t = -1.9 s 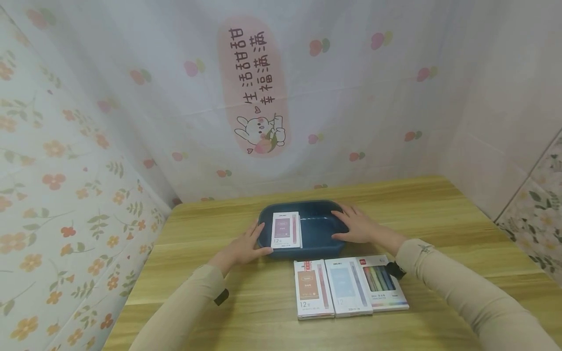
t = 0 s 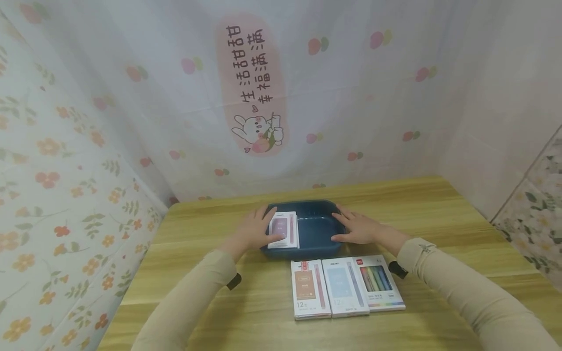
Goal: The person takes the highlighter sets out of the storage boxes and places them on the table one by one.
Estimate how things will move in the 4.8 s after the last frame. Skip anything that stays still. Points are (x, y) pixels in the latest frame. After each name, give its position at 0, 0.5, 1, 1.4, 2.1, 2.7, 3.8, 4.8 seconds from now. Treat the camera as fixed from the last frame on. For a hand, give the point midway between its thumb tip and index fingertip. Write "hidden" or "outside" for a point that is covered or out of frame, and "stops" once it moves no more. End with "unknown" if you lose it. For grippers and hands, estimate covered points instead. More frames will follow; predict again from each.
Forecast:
purple highlighter box: (283, 229) (283, 229) (283, 229) (283, 228) (283, 227) (280, 222) (243, 217) (225, 244)
left hand: (283, 223) (297, 224) (301, 227) (300, 227) (300, 226) (296, 220) (259, 210) (240, 236)

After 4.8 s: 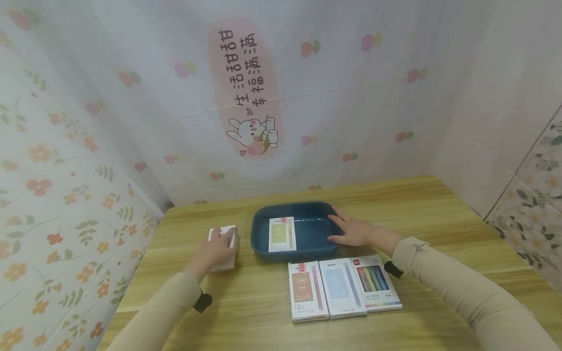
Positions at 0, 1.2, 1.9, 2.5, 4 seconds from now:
purple highlighter box: (221, 248) (241, 286) (259, 294) (268, 293) (273, 293)
left hand: (237, 239) (260, 278) (274, 295) (278, 299) (282, 299)

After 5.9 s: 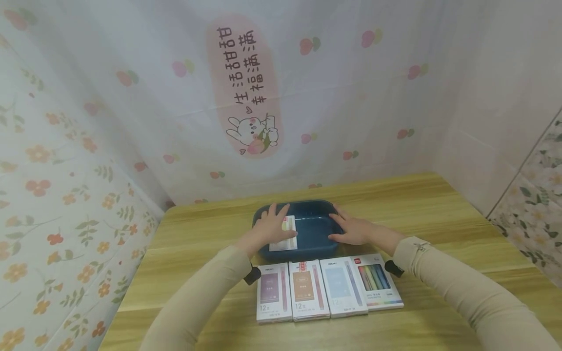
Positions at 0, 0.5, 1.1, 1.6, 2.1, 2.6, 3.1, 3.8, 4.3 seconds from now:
left hand: (295, 220) (300, 228) (300, 231) (301, 233) (301, 234) (301, 233) (301, 233) (300, 231) (296, 224)

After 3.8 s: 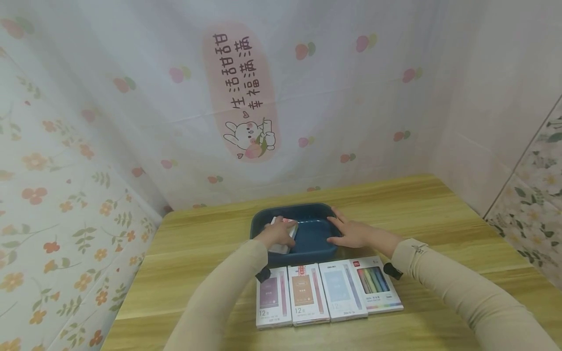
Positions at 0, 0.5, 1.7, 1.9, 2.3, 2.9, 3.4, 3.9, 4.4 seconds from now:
yellow-green highlighter box: (281, 235) (279, 231) (246, 220) (241, 225) (226, 241) (223, 269) (226, 280) (227, 287) (230, 296)
left hand: (298, 234) (294, 227) (260, 214) (255, 220) (240, 235) (236, 263) (242, 274) (242, 282) (248, 295)

